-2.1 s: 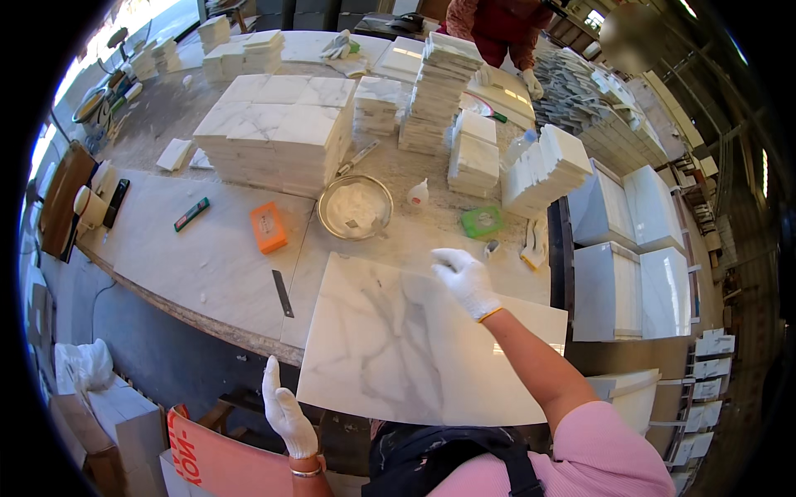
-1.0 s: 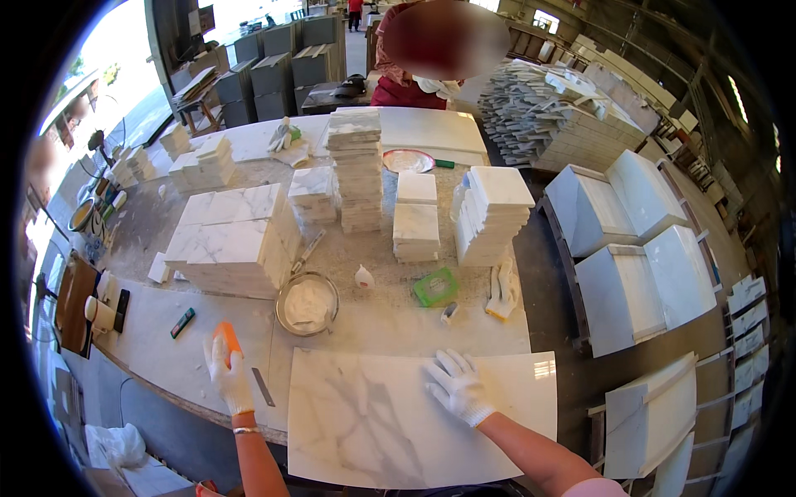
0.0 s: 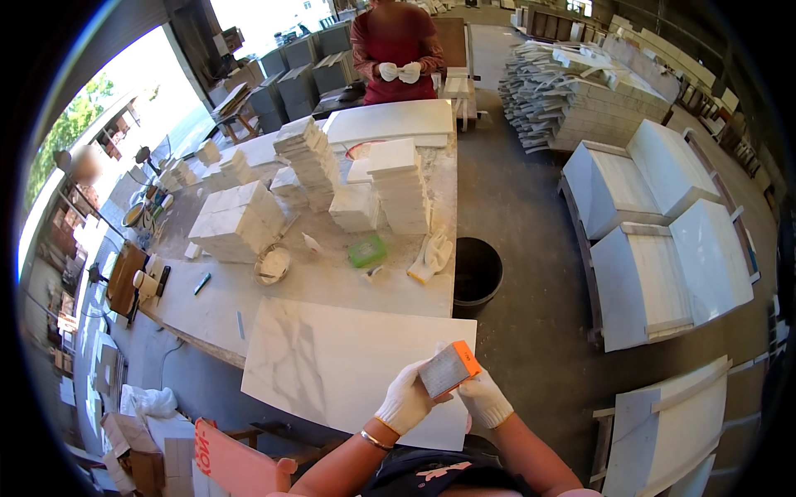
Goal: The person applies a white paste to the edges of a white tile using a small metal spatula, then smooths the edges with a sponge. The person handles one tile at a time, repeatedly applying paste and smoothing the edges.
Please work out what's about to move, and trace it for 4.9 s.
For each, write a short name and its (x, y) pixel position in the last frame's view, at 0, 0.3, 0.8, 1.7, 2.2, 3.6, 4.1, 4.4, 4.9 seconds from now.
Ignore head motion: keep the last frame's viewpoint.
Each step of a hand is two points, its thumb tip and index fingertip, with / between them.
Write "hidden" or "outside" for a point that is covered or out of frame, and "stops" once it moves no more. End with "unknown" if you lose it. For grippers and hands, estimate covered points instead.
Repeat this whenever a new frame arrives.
orange sanding sponge: (449, 369) (516, 349) (492, 332) (484, 332) (484, 325) stops
left hand: (419, 363)/(439, 363) (438, 342)/(439, 330) (414, 326)/(410, 300) (414, 327)/(410, 300) unknown
right hand: (455, 385)/(443, 353) (528, 356)/(508, 336) (503, 326)/(505, 320) (486, 325)/(498, 316) (485, 323)/(500, 312) (483, 324)/(495, 314) (481, 322)/(487, 316) stops

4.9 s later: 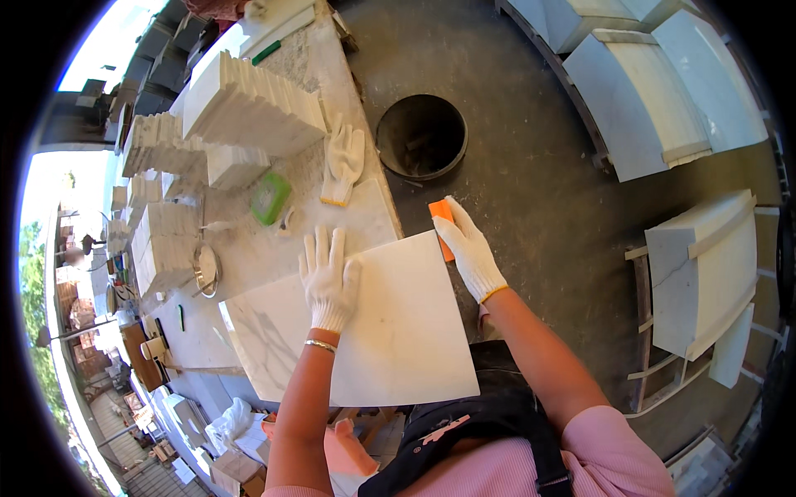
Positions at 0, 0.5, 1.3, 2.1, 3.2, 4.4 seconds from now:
orange sanding sponge: (443, 229) (450, 256) (444, 233) (445, 236) (446, 240) (569, 249)
left hand: (353, 262)/(336, 231) (355, 261)/(336, 231) (353, 263)/(336, 231) (354, 261)/(335, 231) (358, 260)/(337, 230) (534, 370)/(544, 336)
right hand: (440, 223)/(448, 201) (446, 251)/(454, 224) (441, 236)/(452, 205) (443, 236)/(450, 208) (439, 255)/(458, 213) (570, 238)/(567, 217)

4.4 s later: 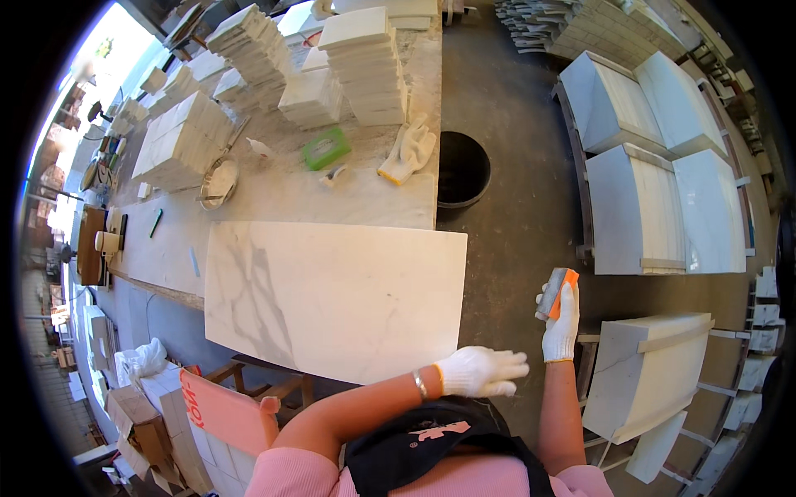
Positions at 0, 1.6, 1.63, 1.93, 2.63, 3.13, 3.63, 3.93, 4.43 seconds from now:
orange sanding sponge: (556, 294) (491, 231) (516, 226) (515, 261) (204, 279) (190, 238) (183, 235) stops
left hand: (506, 383)/(520, 357) (369, 274)/(354, 237) (370, 275)/(355, 238) (364, 278)/(350, 241) (199, 280)/(207, 273) (183, 238)/(173, 239) (224, 240)/(210, 225) (203, 229)/(215, 229) (176, 310)/(193, 300)
right hand: (560, 286)/(559, 273) (503, 223)/(491, 215) (519, 219)/(511, 212) (519, 250)/(521, 232) (359, 307)/(364, 260) (466, 336)/(475, 322) (463, 336)/(461, 337) (456, 333)/(453, 334) (445, 319)/(449, 317)

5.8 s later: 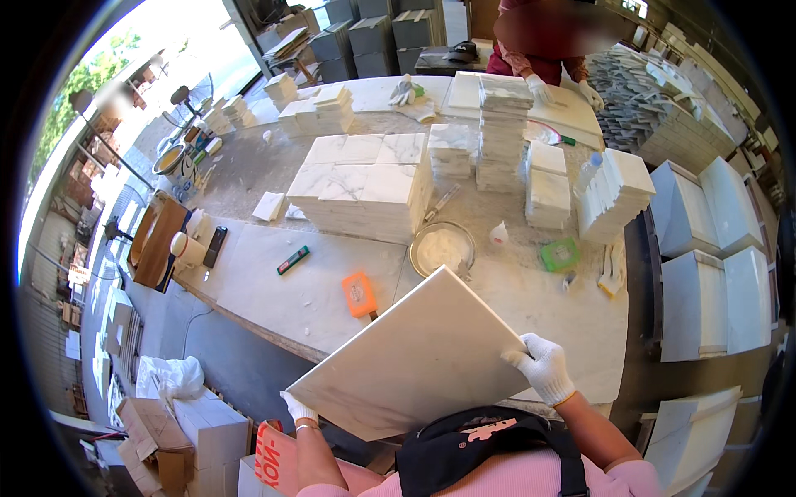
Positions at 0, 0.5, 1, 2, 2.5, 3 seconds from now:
large white marble tile: (410, 360) (423, 375) (430, 375) (434, 367) (436, 363) (441, 364)
small metal spatula: (463, 268) (463, 268) (463, 268) (501, 280) (494, 261) (486, 262)
left hand: (283, 385)/(303, 374) (293, 384)/(309, 382) (317, 333)/(300, 319) (411, 296)/(409, 299) (412, 296)/(410, 298) (418, 294)/(414, 295)
right hand: (508, 355)/(516, 348) (511, 359)/(519, 352) (515, 275)/(514, 268) (499, 293)/(503, 277) (509, 272)/(508, 267) (502, 269)/(499, 267)

